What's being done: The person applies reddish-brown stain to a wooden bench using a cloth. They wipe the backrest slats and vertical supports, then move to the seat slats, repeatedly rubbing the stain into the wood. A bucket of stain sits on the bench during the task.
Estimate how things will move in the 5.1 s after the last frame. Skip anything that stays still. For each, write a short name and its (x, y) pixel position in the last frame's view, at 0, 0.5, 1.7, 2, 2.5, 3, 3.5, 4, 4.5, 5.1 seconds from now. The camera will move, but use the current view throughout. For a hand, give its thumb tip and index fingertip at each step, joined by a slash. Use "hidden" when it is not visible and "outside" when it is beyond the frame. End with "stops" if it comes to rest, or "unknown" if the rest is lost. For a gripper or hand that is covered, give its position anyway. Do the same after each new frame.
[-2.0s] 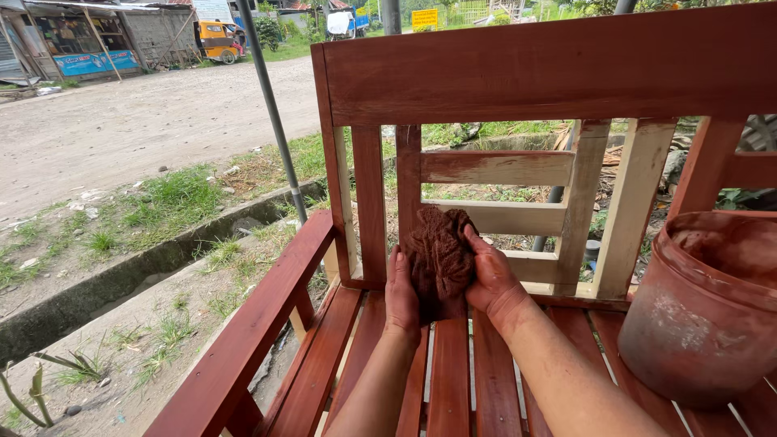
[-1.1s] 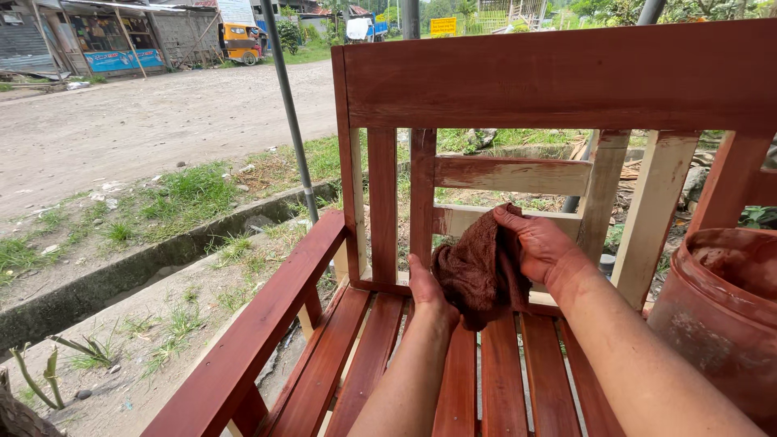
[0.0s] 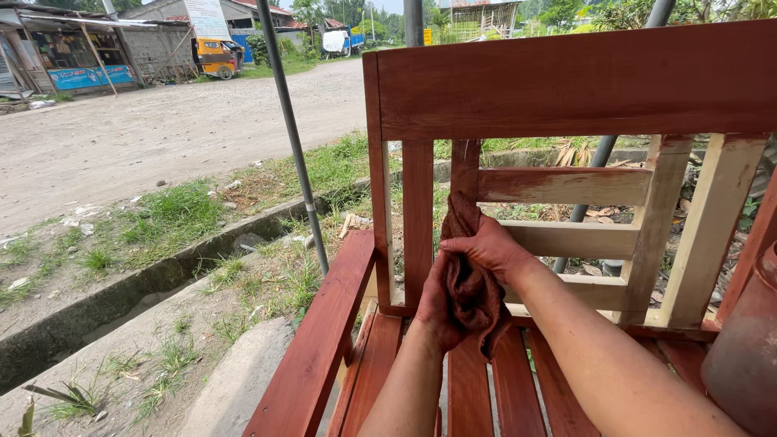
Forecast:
reddish-brown stained cloth: (471, 282) (450, 222) (446, 342) (448, 286) (451, 255) (449, 353) (450, 347) (454, 353) (454, 323) (449, 352)
left hand: (438, 257)/(477, 260) (427, 198)/(446, 199) (436, 318)/(441, 323) (434, 264)/(429, 258) (439, 229)/(437, 226) (441, 330)/(449, 332) (444, 316)/(450, 320) (446, 327)/(455, 333) (446, 297)/(460, 303) (445, 326)/(454, 335)
right hand: (442, 241)/(442, 224) (419, 182)/(433, 170) (418, 307)/(425, 304) (420, 246)/(427, 239) (425, 215)/(434, 213) (412, 319)/(417, 315) (412, 307)/(412, 313) (418, 314)/(423, 322) (432, 286)/(443, 283) (421, 322)/(433, 320)

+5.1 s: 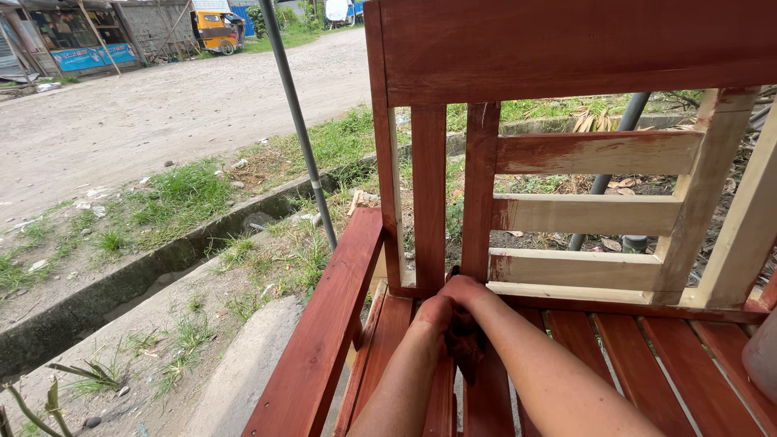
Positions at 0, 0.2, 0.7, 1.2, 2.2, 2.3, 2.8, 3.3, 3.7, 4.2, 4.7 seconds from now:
reddish-brown stained cloth: (463, 331) (464, 326) (472, 272) (469, 322) (471, 306) (470, 321) (474, 244) (479, 247) (469, 332) (465, 322) (473, 234)
left hand: (458, 305)/(468, 314) (457, 303)/(470, 312) (468, 246)/(477, 253) (464, 297)/(476, 301) (463, 285)/(476, 287) (465, 299)/(473, 304) (474, 245)/(453, 230) (483, 212)/(454, 211) (468, 304)/(459, 310) (457, 305)/(453, 302) (457, 208)/(450, 190)
right hand: (433, 301)/(445, 298) (440, 300)/(452, 293) (457, 229)/(462, 221) (452, 295)/(459, 288) (458, 269)/(464, 263) (455, 286)/(461, 282) (452, 205)/(462, 199) (456, 182)/(461, 166) (457, 285)/(461, 281) (458, 293)/(449, 294) (490, 183)/(472, 179)

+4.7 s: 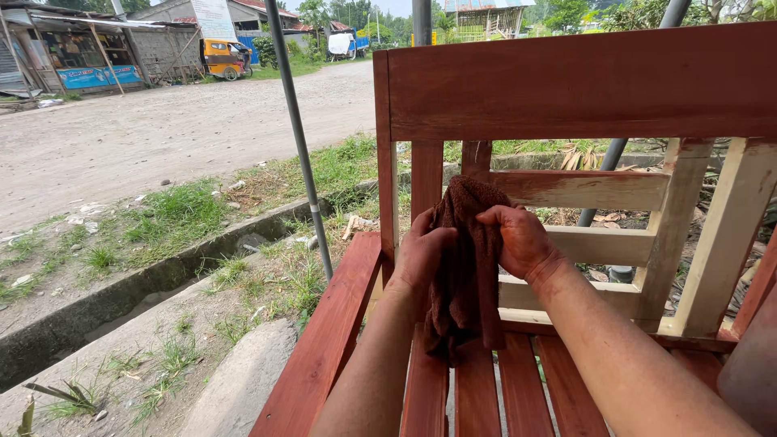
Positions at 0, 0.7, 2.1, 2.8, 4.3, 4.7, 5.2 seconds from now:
reddish-brown stained cloth: (466, 261) (436, 255) (435, 267) (429, 243) (433, 240) (433, 286) (437, 331)
left hand: (451, 235)/(444, 218) (457, 180)/(440, 162) (405, 217)/(396, 190) (400, 189)/(396, 155) (402, 184)/(391, 164) (403, 244)/(394, 224) (406, 299)/(398, 277)
right hand: (482, 212)/(466, 209) (459, 302)/(421, 296) (439, 302)/(428, 299) (433, 276)/(418, 268) (444, 278)/(428, 267) (446, 314)/(432, 304) (440, 355)/(427, 346)

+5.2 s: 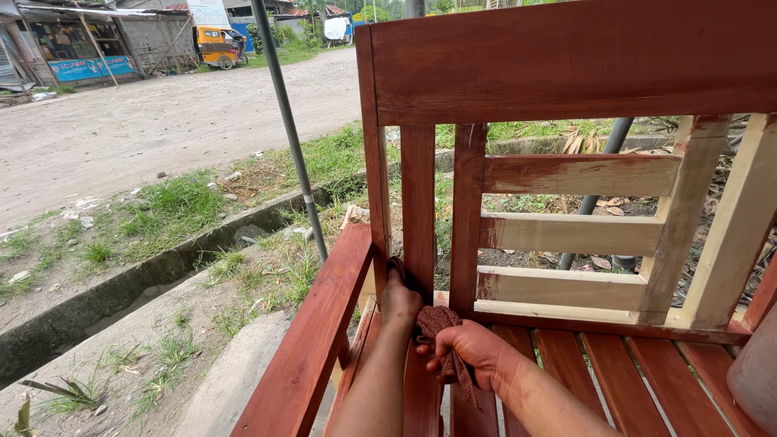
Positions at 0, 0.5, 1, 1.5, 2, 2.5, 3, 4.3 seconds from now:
reddish-brown stained cloth: (435, 323) (426, 260) (428, 229) (431, 224) (435, 277) (442, 326) (432, 250) (429, 319)
left hand: (403, 290)/(395, 268) (393, 211)/(398, 194) (400, 162)/(390, 134) (406, 157)/(402, 141) (412, 234)/(389, 203) (414, 292)/(398, 268) (406, 194)/(393, 168) (420, 276)/(407, 269)
right hand: (436, 348)/(423, 339) (439, 290)/(422, 281) (431, 267)/(414, 257) (439, 257)/(421, 246) (436, 302)/(420, 297) (443, 351)/(426, 342) (448, 288)/(426, 275) (427, 340)/(414, 336)

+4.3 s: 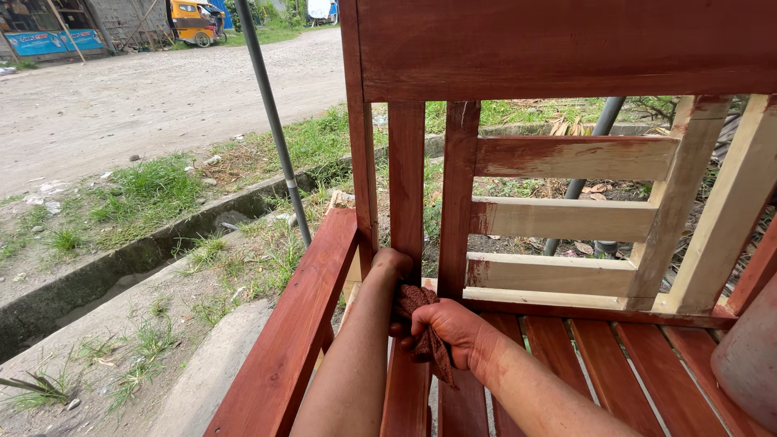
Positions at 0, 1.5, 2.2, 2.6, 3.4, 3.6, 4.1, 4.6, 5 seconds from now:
reddish-brown stained cloth: (416, 306) (492, 235) (582, 230) (498, 229) (518, 214) (501, 227) (510, 237) (503, 242) (499, 258)
left hand: (407, 262)/(394, 256) (476, 172)/(476, 137) (587, 165)/(595, 140) (481, 151)/(479, 139) (472, 194)/(465, 188) (475, 220)/(492, 219) (494, 204)/(510, 210) (502, 218)/(504, 211) (492, 216)/(502, 217)
right hand: (414, 327)/(402, 324) (509, 282)/(484, 258) (558, 281)/(545, 266) (507, 286)/(483, 261) (514, 183)/(510, 168) (461, 179)/(462, 157) (466, 176)/(473, 164) (474, 182)/(478, 161) (470, 179)/(454, 162)

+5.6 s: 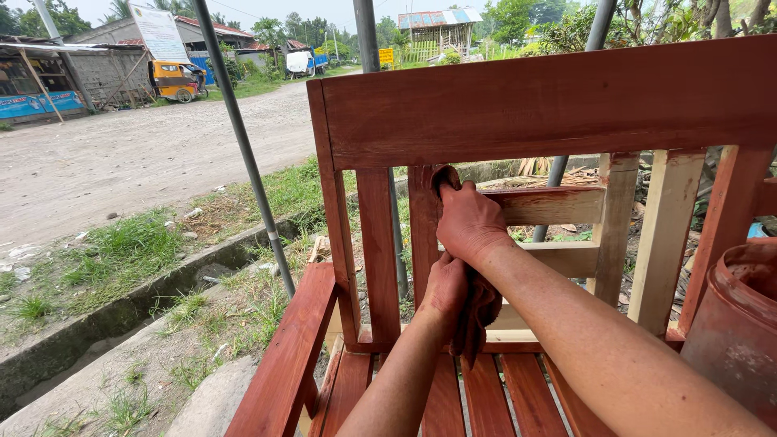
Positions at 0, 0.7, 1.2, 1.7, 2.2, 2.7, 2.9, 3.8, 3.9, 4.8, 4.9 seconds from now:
reddish-brown stained cloth: (477, 289) (477, 285) (487, 287) (486, 295) (494, 300) (546, 293) (602, 289) (604, 277) (596, 273) (588, 274) (584, 267)
left hand: (470, 252)/(480, 250) (466, 248)/(471, 249) (474, 250)/(486, 248) (471, 263)/(481, 260) (479, 266)/(491, 268) (531, 260)/(548, 260) (588, 270)/(608, 266) (586, 254)/(609, 259) (579, 252)/(601, 260) (579, 248)/(606, 257) (570, 245)/(600, 253)
right hand: (447, 214)/(438, 196) (443, 210)/(431, 189) (453, 212)/(439, 192) (446, 229)/(430, 214) (457, 233)/(451, 213) (517, 225)/(512, 205) (578, 223)/(577, 204) (577, 211)/(570, 190) (571, 206)/(563, 184) (563, 205)/(564, 185) (560, 201)/(561, 180)

